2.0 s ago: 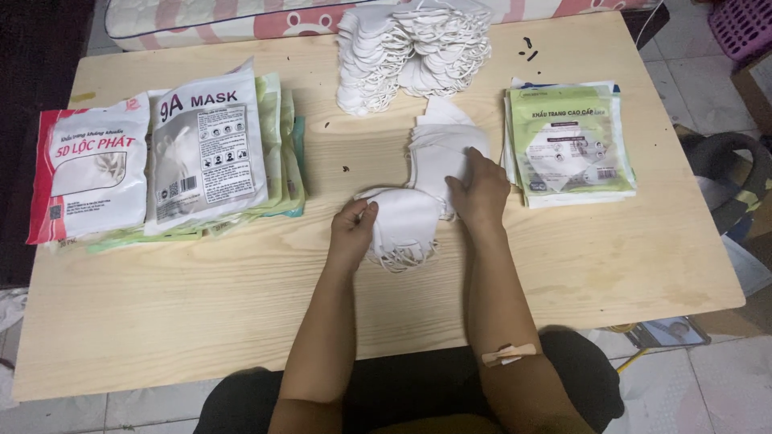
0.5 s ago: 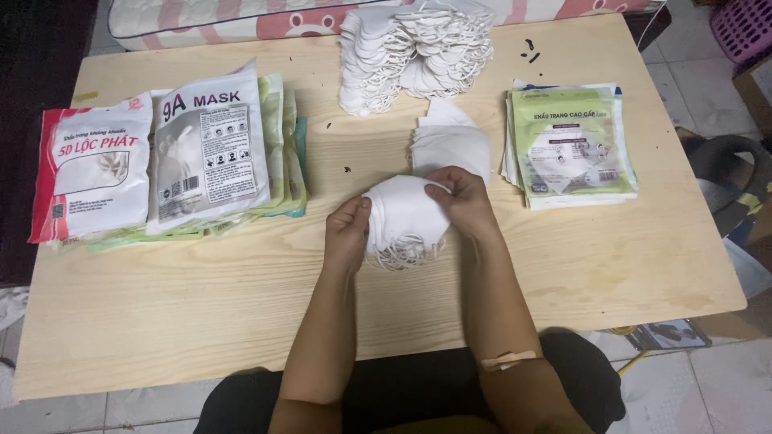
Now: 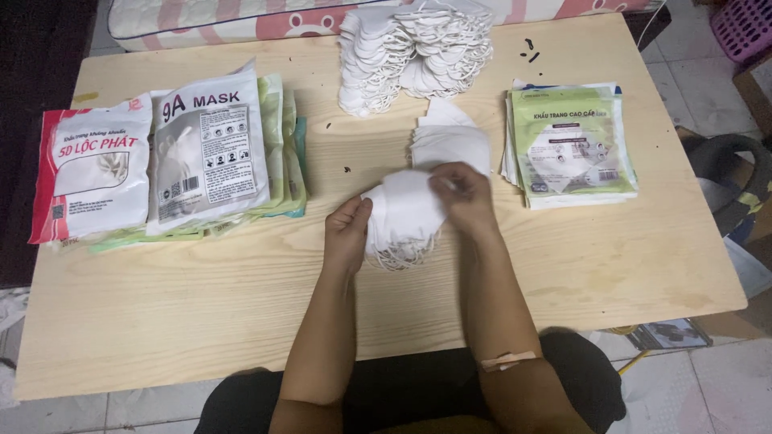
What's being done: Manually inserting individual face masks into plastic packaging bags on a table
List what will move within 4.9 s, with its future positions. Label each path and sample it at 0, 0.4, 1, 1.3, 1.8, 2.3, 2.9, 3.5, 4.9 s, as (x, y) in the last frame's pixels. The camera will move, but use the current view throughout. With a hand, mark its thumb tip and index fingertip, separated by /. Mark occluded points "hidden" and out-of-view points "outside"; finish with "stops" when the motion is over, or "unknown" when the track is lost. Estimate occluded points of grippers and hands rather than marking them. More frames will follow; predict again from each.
stack of white face masks: (402, 223) (404, 226) (378, 223) (378, 221) (393, 220) stops
white folded face mask: hidden hidden hidden (437, 172) (439, 178) (412, 210) hidden hidden hidden
left hand: (365, 201)/(371, 194) (369, 201)/(375, 192) (339, 197)/(339, 206) (337, 197)/(337, 207) (367, 200)/(369, 195) (366, 200)/(370, 195) (371, 202)/(372, 195) stops
right hand: (434, 181)/(436, 171) (424, 189)/(426, 180) (402, 211)/(401, 181) (395, 214)/(397, 191) (457, 167)/(460, 155) (422, 191)/(425, 180) (421, 181)/(420, 175) (452, 164)/(462, 158) (446, 182)/(455, 163)

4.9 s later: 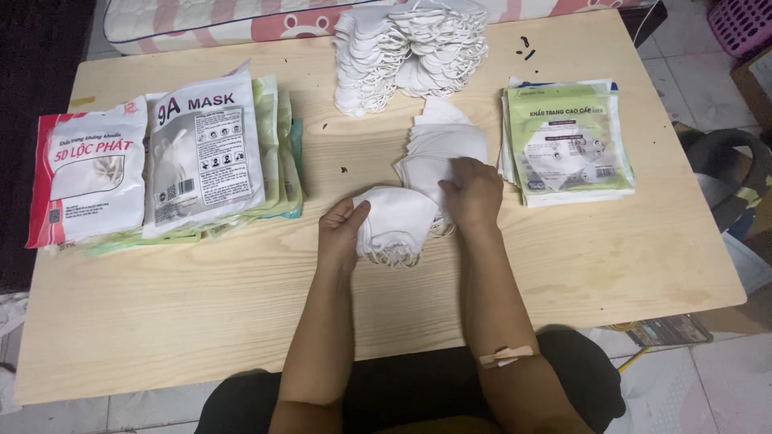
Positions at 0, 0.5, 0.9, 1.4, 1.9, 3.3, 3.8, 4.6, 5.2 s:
white folded face mask: (429, 178) (441, 179) (403, 219) hidden hidden hidden hidden hidden hidden
white folded face mask: hidden hidden hidden (430, 178) (452, 164) hidden hidden hidden hidden
white folded face mask: hidden hidden hidden hidden hidden (451, 162) (405, 217) hidden hidden
right hand: (443, 182)/(452, 163) (463, 162)/(472, 157) (414, 198)/(417, 189) (440, 187)/(452, 160) (481, 153)/(491, 153) (479, 153)/(489, 154) (417, 199)/(423, 192) (437, 178)/(446, 166) (468, 157)/(474, 154)

